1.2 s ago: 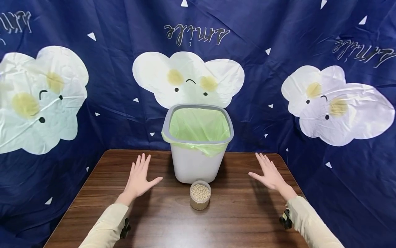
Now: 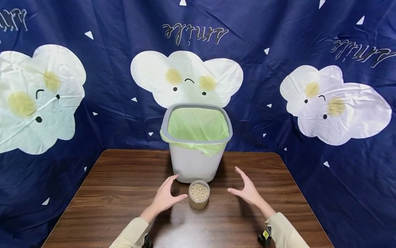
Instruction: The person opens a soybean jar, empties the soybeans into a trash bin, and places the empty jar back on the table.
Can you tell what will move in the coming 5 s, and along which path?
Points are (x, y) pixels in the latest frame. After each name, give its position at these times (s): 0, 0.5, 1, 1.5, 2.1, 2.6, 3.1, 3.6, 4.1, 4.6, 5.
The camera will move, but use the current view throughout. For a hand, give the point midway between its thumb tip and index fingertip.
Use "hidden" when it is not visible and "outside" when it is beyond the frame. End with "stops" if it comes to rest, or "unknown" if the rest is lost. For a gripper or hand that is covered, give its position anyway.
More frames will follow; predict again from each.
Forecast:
clear plastic jar: (199, 196) (199, 196) (199, 196) (199, 195) (197, 195) (197, 183) (195, 173) (196, 171) (198, 176) stops
round translucent jar lid: (199, 191) (199, 191) (199, 191) (199, 190) (197, 191) (197, 179) (195, 168) (197, 166) (199, 171) stops
soybeans: (199, 193) (199, 193) (199, 193) (199, 192) (197, 192) (197, 181) (195, 170) (197, 168) (199, 173) stops
left hand: (177, 185) (181, 188) (189, 191) (191, 192) (190, 193) (190, 181) (190, 169) (193, 167) (193, 170) (194, 171) (195, 173)
right hand: (227, 179) (215, 192) (203, 196) (196, 195) (194, 195) (194, 183) (192, 173) (192, 171) (193, 175) stops

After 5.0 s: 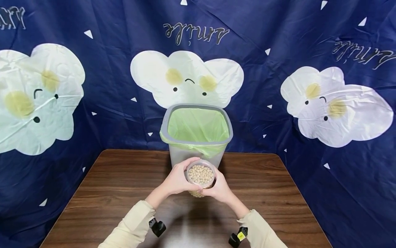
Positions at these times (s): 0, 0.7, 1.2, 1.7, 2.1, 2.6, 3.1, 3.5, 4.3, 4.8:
clear plastic jar: (200, 178) (201, 179) (201, 176) (202, 174) (205, 181) (203, 185) (206, 175) (208, 182) stops
round translucent jar lid: (201, 174) (202, 175) (201, 172) (203, 169) (206, 176) (203, 181) (206, 170) (210, 176) stops
soybeans: (200, 176) (201, 177) (201, 173) (202, 171) (206, 179) (203, 182) (206, 171) (210, 178) stops
right hand: (195, 178) (196, 180) (197, 175) (199, 172) (199, 179) (197, 184) (202, 173) (203, 179) stops

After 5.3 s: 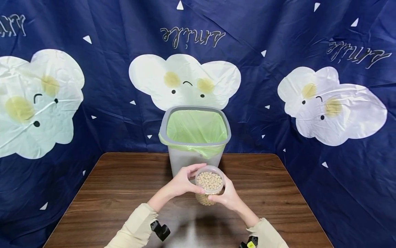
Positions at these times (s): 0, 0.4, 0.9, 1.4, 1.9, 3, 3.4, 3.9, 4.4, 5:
clear plastic jar: (209, 185) (211, 181) (211, 178) (211, 179) (216, 180) (232, 184) (233, 187) stops
round translucent jar lid: (210, 180) (212, 176) (212, 173) (210, 170) (197, 165) (153, 170) (147, 185) (150, 199) stops
soybeans: (209, 182) (212, 178) (212, 175) (211, 174) (217, 176) (233, 181) (234, 183) (235, 184) stops
left hand: (200, 178) (203, 176) (202, 173) (202, 170) (189, 166) (143, 172) (138, 185) (141, 199) (142, 205) (142, 205)
right hand: (203, 184) (206, 178) (207, 175) (206, 176) (211, 176) (228, 181) (229, 184) (230, 185) stops

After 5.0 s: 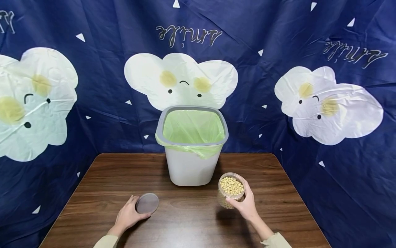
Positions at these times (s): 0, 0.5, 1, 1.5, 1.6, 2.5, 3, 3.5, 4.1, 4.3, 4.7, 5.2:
clear plastic jar: (230, 190) (231, 189) (233, 189) (232, 188) (231, 187) (245, 160) (247, 143) (245, 131) (241, 121) (238, 120) (233, 119) (232, 119)
soybeans: (231, 187) (232, 185) (234, 185) (232, 184) (232, 183) (245, 156) (247, 139) (245, 127) (240, 119) (236, 119) (230, 120) (228, 120)
left hand: (138, 207) (138, 205) (135, 173) (150, 141) (155, 138) (158, 135) stops
right hand: (226, 188) (228, 187) (229, 186) (227, 185) (227, 184) (240, 156) (242, 139) (240, 127) (235, 118) (232, 117) (226, 119) (225, 118)

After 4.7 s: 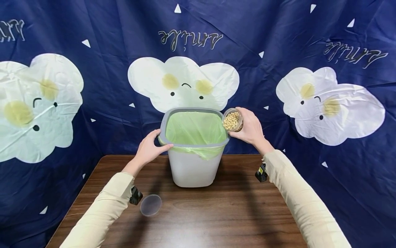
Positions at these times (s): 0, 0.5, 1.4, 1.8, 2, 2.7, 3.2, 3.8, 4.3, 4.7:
clear plastic jar: (235, 121) (233, 120) (231, 119) (230, 118) (230, 118) (229, 116) stops
soybeans: (231, 121) (230, 121) (225, 122) (225, 121) (224, 122) (223, 121) (223, 121) (225, 121) (223, 123) (221, 126)
right hand: (228, 120) (227, 119) (223, 119) (223, 119) (222, 118) (221, 117) (221, 117) (221, 117) (219, 118) (218, 120)

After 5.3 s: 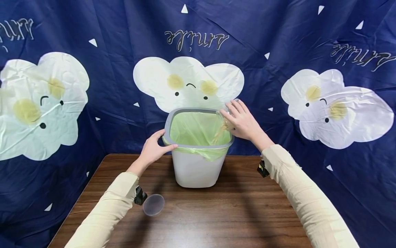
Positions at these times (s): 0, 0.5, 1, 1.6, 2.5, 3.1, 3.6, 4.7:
clear plastic jar: (231, 116) (231, 116) (230, 115) (232, 118) (232, 123) (234, 122) hidden (248, 120)

